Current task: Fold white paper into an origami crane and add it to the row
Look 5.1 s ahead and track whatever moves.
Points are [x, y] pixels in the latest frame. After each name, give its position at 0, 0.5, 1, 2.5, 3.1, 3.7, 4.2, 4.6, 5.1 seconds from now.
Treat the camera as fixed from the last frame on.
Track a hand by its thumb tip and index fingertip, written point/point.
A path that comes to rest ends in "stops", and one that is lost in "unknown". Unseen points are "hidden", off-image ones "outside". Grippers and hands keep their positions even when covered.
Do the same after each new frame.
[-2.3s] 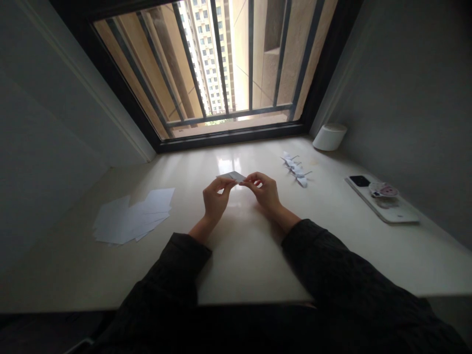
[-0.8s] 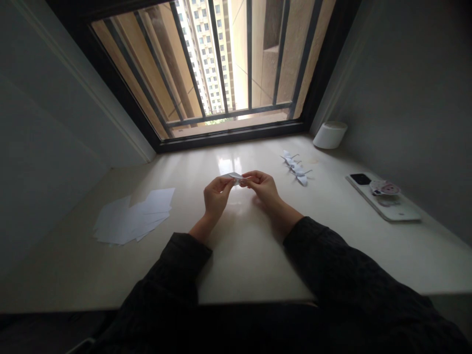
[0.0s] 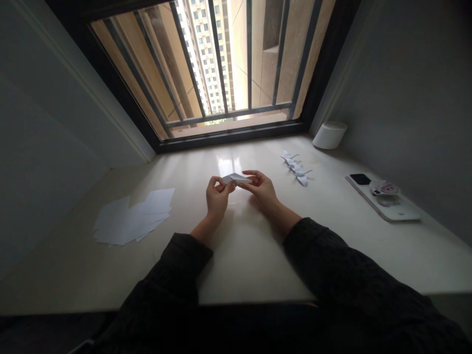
left hand: [235, 181]/[223, 185] [230, 180]/[218, 185] [228, 179]/[221, 182] [234, 182]/[231, 182] stops

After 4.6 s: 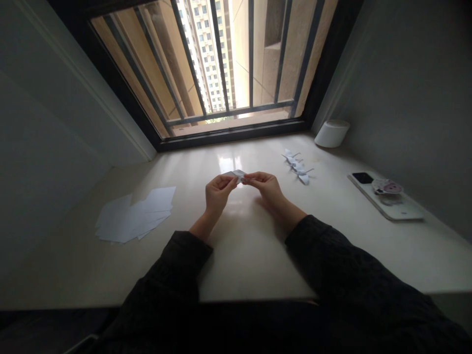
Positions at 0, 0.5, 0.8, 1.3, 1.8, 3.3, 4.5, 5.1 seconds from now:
left hand: [238, 180]/[235, 180] [238, 180]/[235, 179] [238, 180]/[232, 180] [237, 179]/[224, 185] [233, 177]/[219, 185] [235, 178]/[227, 172] [242, 184]/[233, 168] [239, 186]/[239, 179]

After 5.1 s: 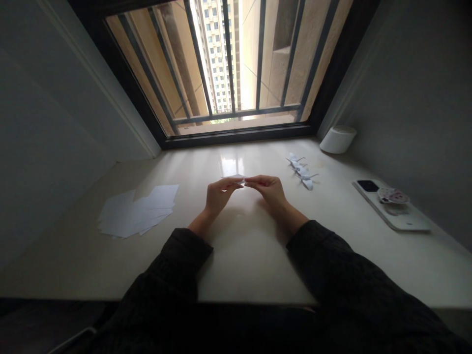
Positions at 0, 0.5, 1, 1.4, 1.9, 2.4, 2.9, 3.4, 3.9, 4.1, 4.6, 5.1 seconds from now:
left hand: [242, 187]/[243, 180] [242, 183]/[241, 179] [240, 182]/[239, 179] [239, 180]/[238, 177] [238, 179]/[237, 175] [238, 179]/[237, 175] [237, 179]/[235, 175] [237, 179]/[224, 166] [242, 181]/[228, 165] [240, 180]/[227, 165] [237, 178]/[224, 166] [233, 176]/[220, 167]

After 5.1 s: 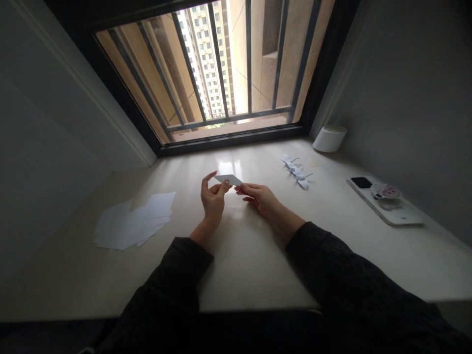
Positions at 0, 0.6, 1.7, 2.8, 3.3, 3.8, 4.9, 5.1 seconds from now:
partly folded white paper: [230, 180] [234, 185] [239, 186] [243, 182] stops
left hand: [229, 181]/[216, 173] [233, 187]/[222, 169] [234, 185]/[235, 181] [236, 187]/[235, 184] [234, 186]/[232, 180] stops
right hand: [241, 185]/[236, 186] [240, 186]/[241, 180] [240, 193]/[238, 183] [242, 187]/[241, 184] [243, 186]/[243, 181] [245, 184]/[245, 180] [245, 184]/[248, 183] [246, 184]/[249, 182]

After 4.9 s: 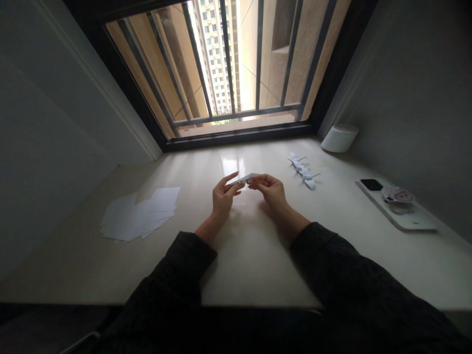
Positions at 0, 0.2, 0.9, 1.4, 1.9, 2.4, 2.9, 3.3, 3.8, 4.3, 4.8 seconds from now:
partly folded white paper: [248, 178] [248, 178] [250, 175] [251, 177] [253, 176] [254, 175] [254, 175] [254, 176] [255, 176] [258, 178] [249, 186]
left hand: [243, 183]/[238, 173] [243, 184]/[239, 174] [235, 181]/[235, 170] [242, 184]/[237, 183] [243, 183]/[237, 182] [245, 183]/[240, 179] [244, 186]/[244, 189] [246, 189]/[246, 193] [250, 190]/[248, 194] [253, 197]/[249, 193] [248, 187]/[247, 187]
right hand: [250, 182]/[253, 180] [251, 181]/[254, 179] [255, 178]/[258, 176] [253, 180]/[257, 178] [255, 178]/[264, 178] [258, 176]/[268, 180] [256, 176]/[263, 176] [256, 177]/[264, 175] [258, 175]/[265, 176] [263, 174]/[265, 174] [251, 182]/[249, 176]

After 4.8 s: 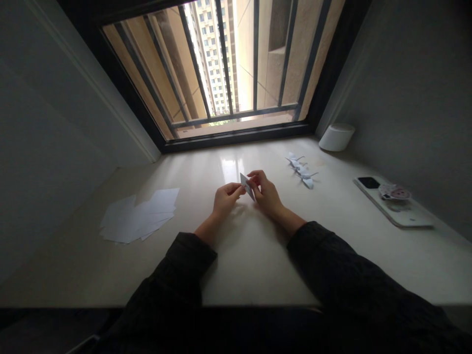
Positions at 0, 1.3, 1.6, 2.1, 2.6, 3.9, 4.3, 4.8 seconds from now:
partly folded white paper: [247, 186] [241, 180] [239, 180] [242, 180] [243, 180] [246, 179] [243, 179] [243, 184]
left hand: [246, 187]/[246, 187] [242, 185]/[243, 184] [240, 185]/[240, 183] [244, 187]/[245, 183] [243, 186]/[244, 184] [242, 185]/[242, 181] [242, 184]/[237, 176] [244, 187]/[244, 184]

